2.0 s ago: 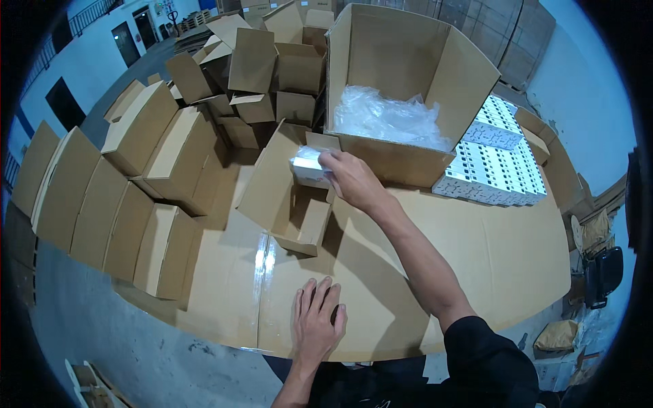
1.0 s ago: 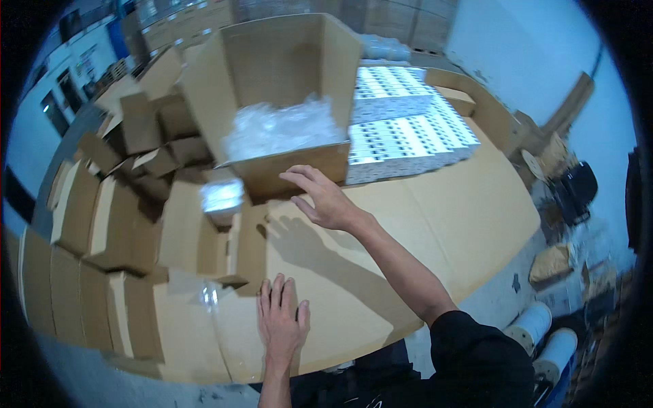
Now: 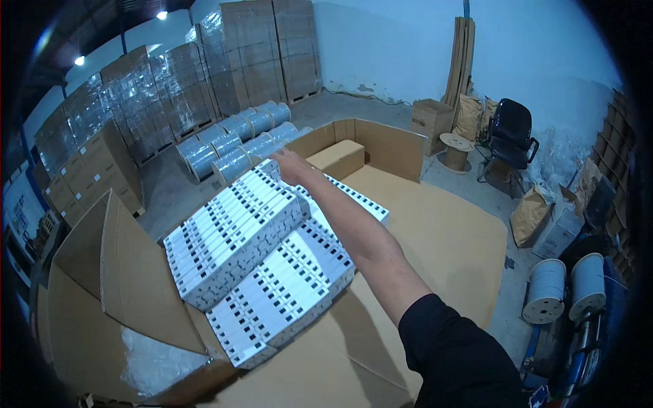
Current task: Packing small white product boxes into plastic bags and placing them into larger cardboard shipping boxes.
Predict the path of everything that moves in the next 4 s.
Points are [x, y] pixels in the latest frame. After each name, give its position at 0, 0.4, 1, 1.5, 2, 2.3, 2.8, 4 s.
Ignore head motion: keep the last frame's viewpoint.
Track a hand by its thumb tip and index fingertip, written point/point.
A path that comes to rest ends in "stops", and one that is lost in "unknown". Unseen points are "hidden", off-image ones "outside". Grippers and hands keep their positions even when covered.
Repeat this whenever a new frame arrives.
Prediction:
small white product box: [279, 173] [276, 172] [309, 161] [328, 308] outside outside outside outside
left hand: outside outside outside outside outside outside outside/[220, 406] [156, 346]/[152, 341]
right hand: [283, 170]/[270, 156] [282, 171]/[270, 156] [317, 162]/[312, 150] [336, 296]/[330, 280] outside/[258, 403] outside [260, 397]/[258, 390] [283, 387]/[270, 378]

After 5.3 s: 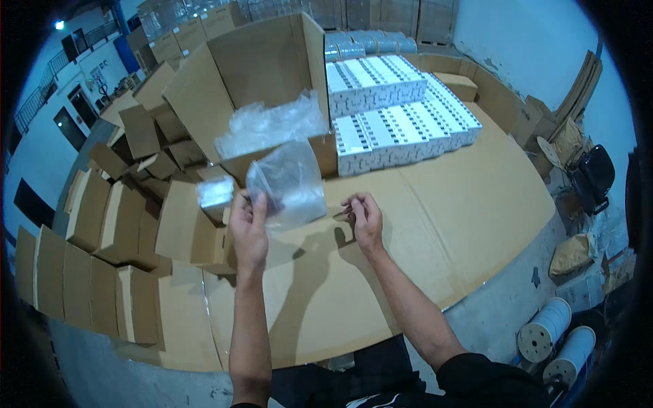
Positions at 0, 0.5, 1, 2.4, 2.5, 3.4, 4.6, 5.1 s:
clear plastic bag: [287, 185] [316, 245] [322, 258] [308, 253] [312, 251] [299, 238] [310, 259] [310, 248]
left hand: [262, 193]/[268, 192] [300, 235]/[291, 228] [295, 236]/[293, 232] [283, 233]/[287, 237] [281, 232]/[286, 237] [272, 234]/[286, 232] [308, 247]/[300, 239] [318, 262]/[302, 239]
right hand: [351, 203]/[349, 200] [324, 223]/[321, 220] [325, 225]/[325, 227] [318, 227]/[323, 230] [320, 227]/[326, 231] [318, 230]/[318, 233] [314, 245]/[314, 239] [299, 218]/[290, 219]

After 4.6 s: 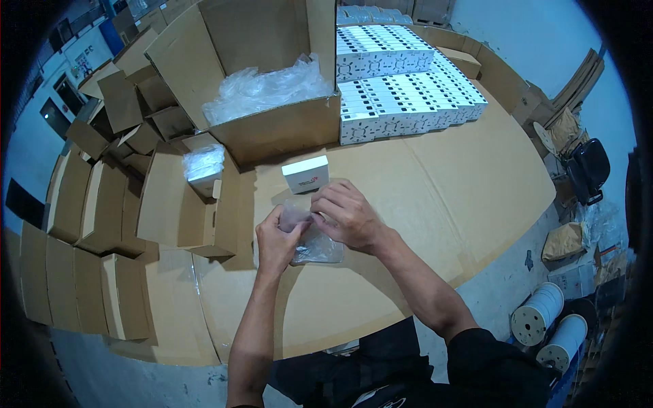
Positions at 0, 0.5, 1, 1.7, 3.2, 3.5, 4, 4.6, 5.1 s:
small white product box: [306, 174] [306, 174] [306, 174] [323, 137] [306, 193] stops
clear plastic bag: [311, 235] [312, 222] [306, 210] [308, 211] [306, 211] [304, 207] [298, 197] [298, 190] [300, 192]
left hand: [308, 221]/[299, 212] [320, 238]/[301, 212] [313, 231]/[295, 210] [314, 235]/[295, 211] [309, 224]/[289, 206] [295, 202]/[291, 198] [280, 190]/[282, 188] [268, 188]/[277, 176] [291, 196]/[289, 188]
right hand: [317, 218]/[318, 211] [301, 187]/[290, 189] [339, 166]/[334, 144] [345, 150]/[353, 143] [320, 175]/[324, 168] [315, 174]/[318, 168] [310, 181]/[305, 178] [328, 166]/[311, 167] [311, 189]/[307, 181]

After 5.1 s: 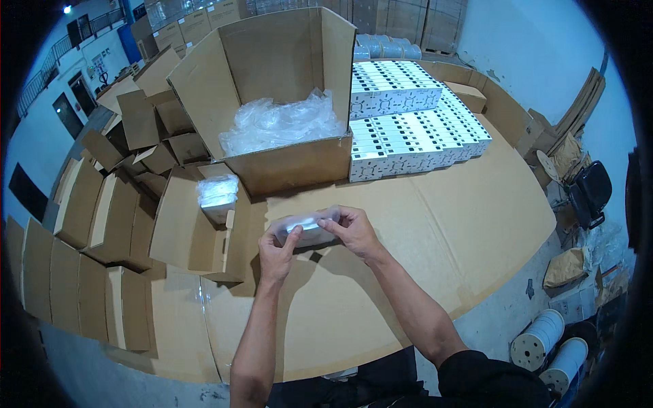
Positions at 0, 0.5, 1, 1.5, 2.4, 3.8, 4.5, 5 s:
small white product box: [309, 231] [311, 232] [310, 230] [313, 231] [310, 230] [215, 205] [223, 211] [220, 207]
clear plastic bag: [307, 226] [309, 229] [308, 227] [312, 230] [310, 231] [212, 205] [221, 209] [218, 205]
left hand: [299, 230]/[297, 222] [295, 225]/[290, 225] [293, 223]/[282, 219] [296, 231]/[304, 219] [308, 231]/[302, 218] [309, 326]/[289, 301] [308, 324]/[288, 297] [300, 304]/[289, 279]
right hand: [318, 224]/[315, 216] [319, 222]/[330, 219] [325, 232]/[316, 222] [322, 229]/[315, 218] [325, 227]/[318, 215] [234, 200]/[230, 188] [235, 211]/[235, 209] [269, 232]/[264, 214]

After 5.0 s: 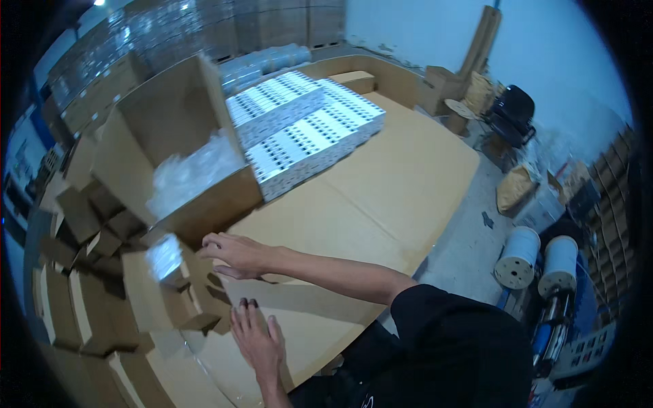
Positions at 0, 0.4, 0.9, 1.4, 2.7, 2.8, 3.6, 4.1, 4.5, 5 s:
small white product box: hidden hidden [378, 124] [378, 134] [253, 242] [249, 242] [245, 239] stops
left hand: [271, 321]/[252, 303] [272, 273]/[261, 256] [273, 267]/[265, 250] [275, 266]/[265, 251] [236, 249]/[238, 246] [236, 249]/[236, 246] [240, 257]/[229, 247] [232, 253]/[217, 246] [193, 174]/[190, 172] [192, 175]/[194, 155]
right hand: [218, 270]/[207, 257] [340, 184]/[337, 179] [382, 134]/[381, 115] [386, 140]/[382, 126] [271, 245]/[256, 235] [268, 248]/[255, 236] [267, 237]/[267, 228] [281, 233]/[272, 218] [289, 230]/[281, 219] [287, 235]/[280, 225]

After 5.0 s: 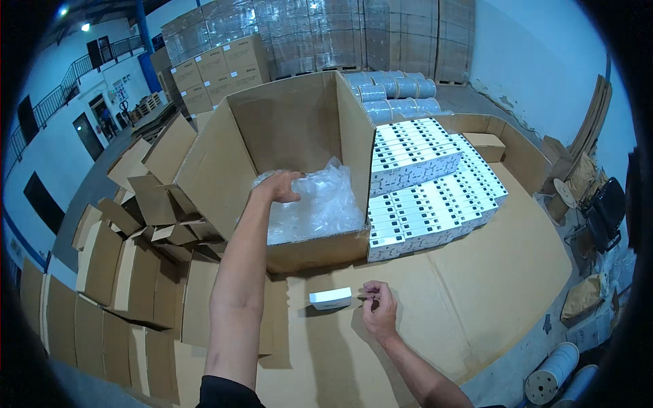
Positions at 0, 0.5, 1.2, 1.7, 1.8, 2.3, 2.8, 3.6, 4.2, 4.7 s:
clear plastic bag: hidden [288, 194] [321, 303] [339, 339] [340, 337] [344, 349] [352, 340] [339, 340] [344, 346] [335, 333]
left hand: [293, 197]/[302, 176] [289, 183]/[285, 171] [308, 286]/[300, 278] [324, 320]/[317, 324] [322, 319]/[317, 323] [334, 331]/[326, 325] [325, 332]/[325, 328] [310, 316]/[314, 314] [325, 328]/[325, 325] [308, 320]/[318, 323]
right hand: [371, 299]/[369, 287] [371, 298]/[370, 288] [375, 286]/[372, 285] [343, 317]/[347, 319] [346, 314]/[349, 318] [341, 327]/[341, 324] [349, 312]/[349, 313] [355, 323]/[357, 318] [345, 324]/[345, 327] [346, 312]/[344, 316]

